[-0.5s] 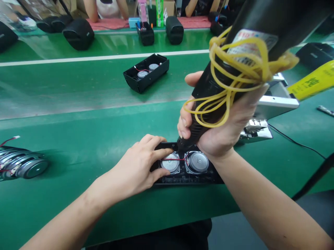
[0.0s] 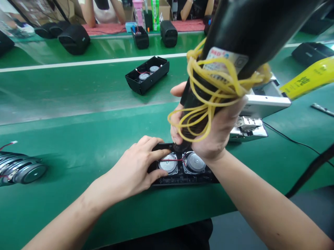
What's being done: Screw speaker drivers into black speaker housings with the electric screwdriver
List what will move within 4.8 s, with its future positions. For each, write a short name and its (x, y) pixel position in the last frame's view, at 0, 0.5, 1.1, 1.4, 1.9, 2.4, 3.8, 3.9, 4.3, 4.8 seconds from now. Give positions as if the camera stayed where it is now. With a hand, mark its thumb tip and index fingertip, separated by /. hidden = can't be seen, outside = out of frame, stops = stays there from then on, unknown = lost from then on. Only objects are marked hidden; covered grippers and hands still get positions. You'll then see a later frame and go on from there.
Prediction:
black electric screwdriver with yellow cord: (222, 69) (220, 76) hidden hidden hidden hidden hidden hidden (170, 65) (156, 85)
left hand: (165, 169)/(170, 153) (166, 169)/(170, 155) (163, 167)/(168, 156) (164, 167)/(169, 154) (159, 179)/(170, 163) (154, 175)/(172, 164) (156, 181)/(173, 166) (159, 184)/(173, 167) (165, 186)/(172, 164) (166, 184)/(172, 163)

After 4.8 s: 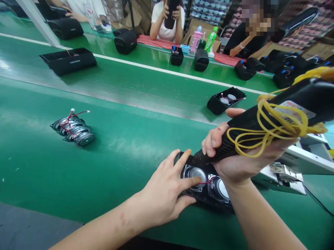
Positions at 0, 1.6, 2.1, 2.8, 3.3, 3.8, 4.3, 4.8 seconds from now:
black electric screwdriver with yellow cord: (264, 125) hidden hidden outside hidden hidden outside outside
black speaker housing with two drivers: (206, 184) (203, 172) (209, 182) (203, 181) (206, 184) (210, 185) stops
left hand: (191, 198)/(202, 179) (192, 183)/(196, 176) (199, 186)/(209, 178) (200, 196)/(216, 184) (193, 190)/(221, 185) (207, 205)/(221, 189) stops

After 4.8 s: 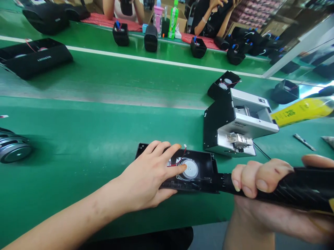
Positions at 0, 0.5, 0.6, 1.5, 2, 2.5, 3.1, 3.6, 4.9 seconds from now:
black electric screwdriver with yellow cord: (295, 187) (287, 187) (286, 186) (289, 203) hidden hidden outside outside hidden
left hand: (175, 190)/(185, 169) (175, 189)/(185, 168) (175, 189)/(185, 168) (177, 188)/(185, 168) (165, 181)/(183, 166) (169, 182)/(185, 168) (169, 183)/(185, 169) (168, 184)/(185, 170) (172, 188)/(185, 167)
right hand: outside/(312, 160) (333, 206)/(299, 160) (324, 211)/(298, 162) (321, 239)/(288, 177) unknown

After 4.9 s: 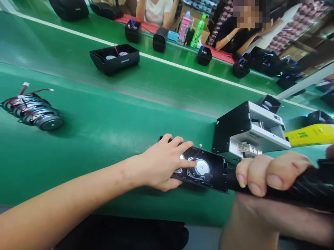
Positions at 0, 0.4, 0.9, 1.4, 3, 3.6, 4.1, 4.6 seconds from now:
black electric screwdriver with yellow cord: hidden (275, 172) (273, 174) (277, 191) (273, 194) (272, 197) outside outside
left hand: (181, 182)/(195, 165) (180, 181)/(194, 165) (182, 182)/(196, 165) (182, 181)/(196, 164) (186, 183)/(196, 165) (184, 181)/(195, 165) (177, 177)/(197, 166) (168, 171)/(189, 156)

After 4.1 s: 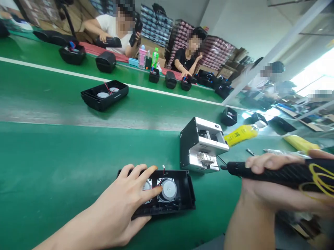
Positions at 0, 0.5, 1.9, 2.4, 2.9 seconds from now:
black electric screwdriver with yellow cord: (292, 174) (302, 165) hidden (198, 202) (190, 205)
left hand: (145, 211)/(163, 191) (135, 206)/(153, 183) (135, 218)/(148, 190) (138, 218)/(148, 190) (140, 219)/(149, 189)
right hand: outside/(311, 160) outside/(293, 144) unknown

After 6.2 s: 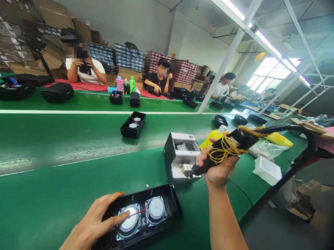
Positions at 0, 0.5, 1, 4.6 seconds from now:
black speaker housing with two drivers: hidden (142, 216) (136, 217) (52, 137)

